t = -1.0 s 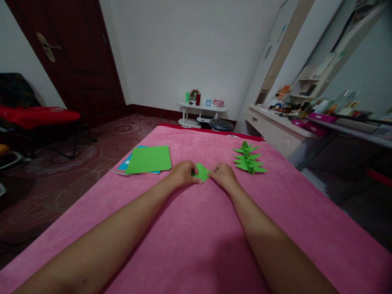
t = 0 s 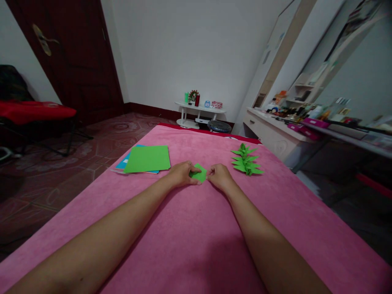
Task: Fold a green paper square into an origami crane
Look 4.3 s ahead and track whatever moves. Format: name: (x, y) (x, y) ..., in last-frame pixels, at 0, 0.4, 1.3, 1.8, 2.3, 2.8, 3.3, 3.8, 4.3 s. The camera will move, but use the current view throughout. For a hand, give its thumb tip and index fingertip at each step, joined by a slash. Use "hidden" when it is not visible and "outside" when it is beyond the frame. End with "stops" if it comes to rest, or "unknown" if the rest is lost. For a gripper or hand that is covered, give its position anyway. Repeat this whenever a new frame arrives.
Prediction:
small folded green origami paper: (199, 174) (197, 172) (199, 173) (199, 173) (202, 157) (201, 155) (202, 157) (203, 170) (204, 177)
left hand: (201, 184)/(201, 171) (201, 183)/(201, 171) (197, 174)/(190, 169) (196, 172)/(190, 168) (202, 166)/(197, 169) (203, 168)/(201, 175) (198, 168)/(195, 174) (198, 164)/(200, 167) (202, 164)/(203, 172)
right hand: (210, 178)/(208, 177) (205, 178)/(204, 177) (204, 181)/(204, 177) (203, 177)/(206, 167) (207, 160)/(212, 168) (199, 165)/(203, 170) (227, 153)/(230, 154) (211, 162)/(207, 160) (209, 165)/(206, 167)

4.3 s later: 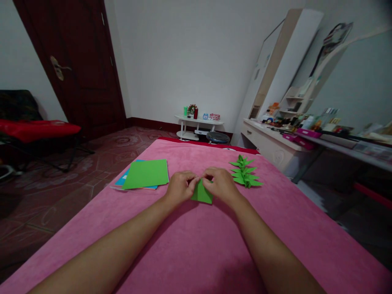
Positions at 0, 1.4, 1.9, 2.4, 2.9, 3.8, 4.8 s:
small folded green origami paper: (202, 192) (203, 173) (199, 174) (196, 184) (201, 172) (202, 173) (200, 165)
left hand: (199, 179)/(200, 187) (192, 165)/(198, 176) (197, 173)/(197, 175) (194, 170)/(191, 175) (194, 170)/(194, 175) (193, 169)/(193, 173) (202, 178)/(200, 182)
right hand: (206, 179)/(202, 181) (208, 173)/(206, 171) (214, 164)/(210, 163) (203, 177)/(205, 180) (210, 171)/(210, 174) (224, 168)/(222, 170) (204, 172)/(206, 177)

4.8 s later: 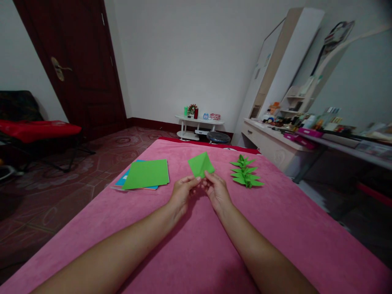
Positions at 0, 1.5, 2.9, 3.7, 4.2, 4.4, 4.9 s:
small folded green origami paper: (201, 165) (203, 217) (199, 218) stops
left hand: (203, 178)/(201, 182) (190, 217)/(197, 216) (194, 229)/(199, 219) (187, 215)/(193, 211) (187, 221)/(191, 222) (187, 221)/(191, 223) (189, 219)/(189, 224)
right hand: (205, 172)/(207, 177) (207, 232)/(198, 215) (208, 235)/(201, 221) (209, 225)/(204, 228) (209, 225)/(204, 229) (209, 222)/(207, 227) (209, 217)/(212, 224)

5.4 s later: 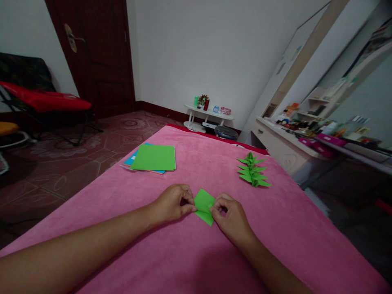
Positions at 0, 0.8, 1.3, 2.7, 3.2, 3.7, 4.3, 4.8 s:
small folded green origami paper: (205, 207) (205, 207) (205, 206) (206, 207) (208, 196) (215, 168) (216, 174) (212, 173)
left hand: (196, 208)/(195, 210) (194, 206)/(194, 211) (193, 206)/(190, 209) (198, 214)/(192, 204) (204, 198)/(196, 201) (217, 176)/(212, 182) (218, 182)/(214, 185) (203, 166)/(199, 164)
right hand: (214, 208)/(216, 215) (215, 209)/(217, 216) (214, 208)/(217, 215) (214, 209)/(217, 201) (216, 195)/(215, 185) (214, 173)/(211, 174) (224, 172)/(221, 180) (209, 180)/(207, 178)

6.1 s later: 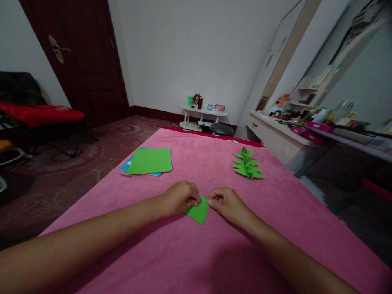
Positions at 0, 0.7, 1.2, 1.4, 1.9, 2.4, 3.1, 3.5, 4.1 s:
left hand: (199, 204)/(202, 208) (193, 237)/(196, 219) (186, 236)/(192, 221) (187, 229)/(193, 222) (190, 217)/(191, 225) (191, 213)/(190, 222) (191, 210)/(192, 211) (189, 211)/(184, 218) (190, 208)/(190, 208)
right hand: (211, 202)/(208, 202) (209, 224)/(203, 216) (206, 223)/(201, 216) (206, 222)/(201, 215) (205, 220)/(201, 215) (203, 221)/(202, 216) (205, 218)/(200, 218) (206, 217)/(203, 218) (206, 217)/(203, 219)

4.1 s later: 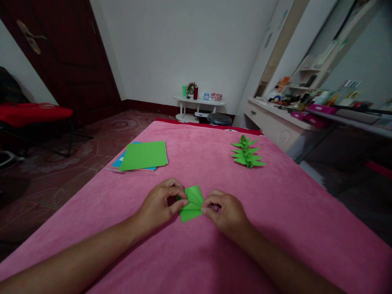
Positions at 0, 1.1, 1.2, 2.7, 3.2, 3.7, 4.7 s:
left hand: (187, 202)/(188, 202) (187, 200)/(188, 203) (186, 200)/(187, 204) (186, 199)/(189, 203) (187, 199)/(187, 203) (186, 200)/(189, 190) unknown

